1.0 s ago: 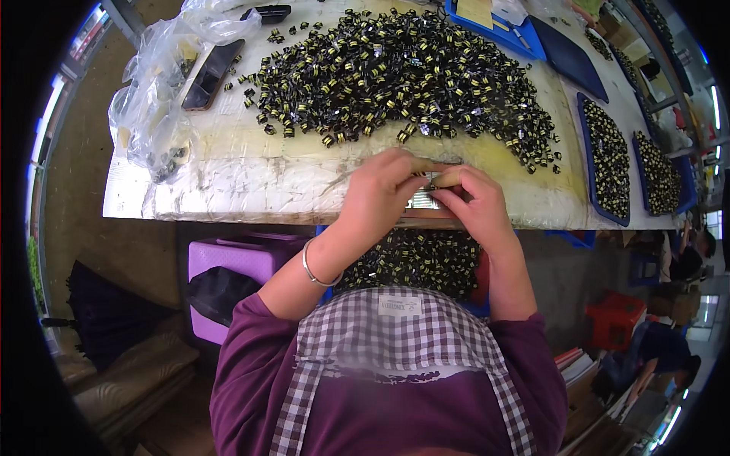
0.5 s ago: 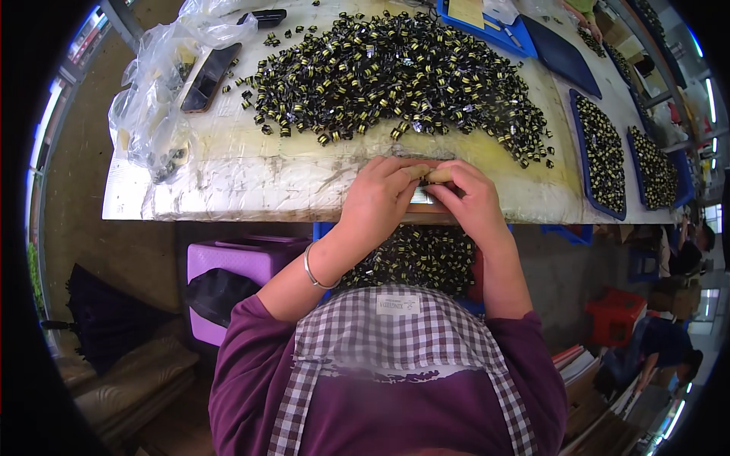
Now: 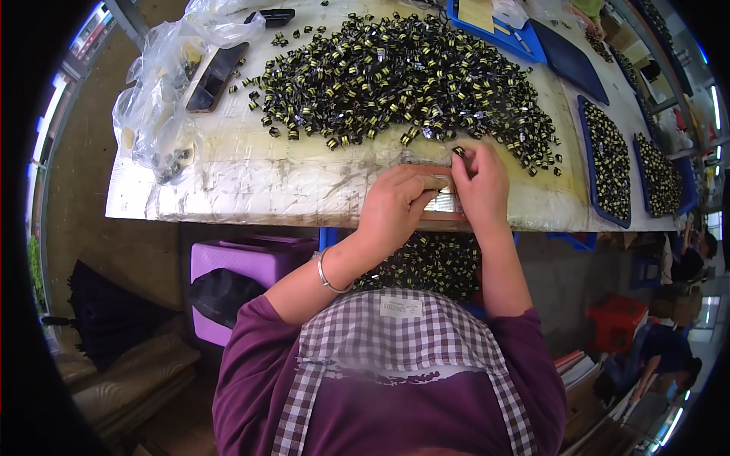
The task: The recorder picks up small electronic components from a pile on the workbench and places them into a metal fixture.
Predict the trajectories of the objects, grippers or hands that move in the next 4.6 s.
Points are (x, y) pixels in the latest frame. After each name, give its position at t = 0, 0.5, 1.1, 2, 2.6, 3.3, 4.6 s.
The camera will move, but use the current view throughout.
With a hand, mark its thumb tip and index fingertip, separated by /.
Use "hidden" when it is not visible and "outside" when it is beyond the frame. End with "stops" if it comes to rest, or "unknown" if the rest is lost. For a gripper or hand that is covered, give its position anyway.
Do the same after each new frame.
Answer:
small black and yellow coil component: (459, 150) (457, 179) (429, 187) hidden hidden hidden hidden
small black and yellow coil component: hidden hidden hidden (451, 140) (453, 171) (429, 187) hidden
left hand: (434, 193)/(440, 184) (432, 197)/(437, 187) (406, 144)/(406, 128) (435, 193)/(431, 187) (434, 193)/(434, 183) (415, 151)/(415, 132) (439, 190)/(446, 180)
right hand: (455, 153)/(463, 148) (455, 181)/(457, 167) (435, 194)/(437, 184) (449, 146)/(458, 140) (453, 178)/(456, 166) (434, 196)/(437, 186) (453, 180)/(458, 169)

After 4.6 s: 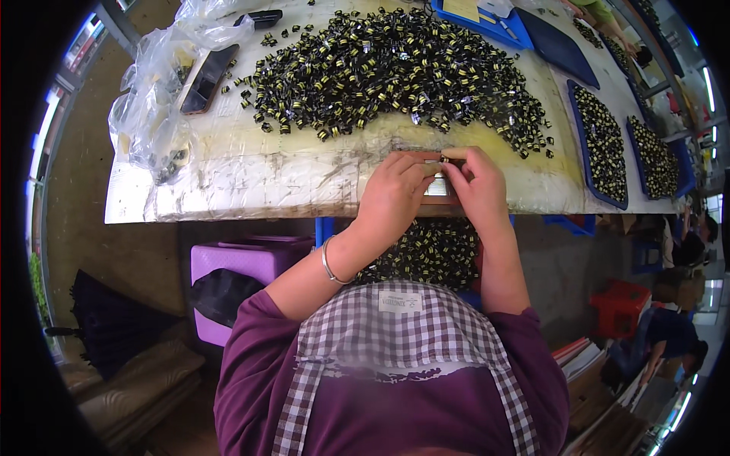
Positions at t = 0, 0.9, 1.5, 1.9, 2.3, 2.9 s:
small black and yellow coil component: hidden (438, 136) (438, 176) (423, 176) (423, 173) hidden
small black and yellow coil component: hidden hidden (401, 146) (396, 159) (417, 171) hidden
left hand: (431, 176)/(437, 166) (421, 131)/(416, 121) (401, 154)/(406, 142) (399, 164)/(408, 145) (409, 174)/(415, 158) (426, 178)/(434, 170)
right hand: (445, 166)/(449, 155) (440, 149)/(444, 142) (440, 179)/(442, 167) (426, 182)/(434, 174) (426, 178)/(433, 169) (434, 128)/(439, 123)

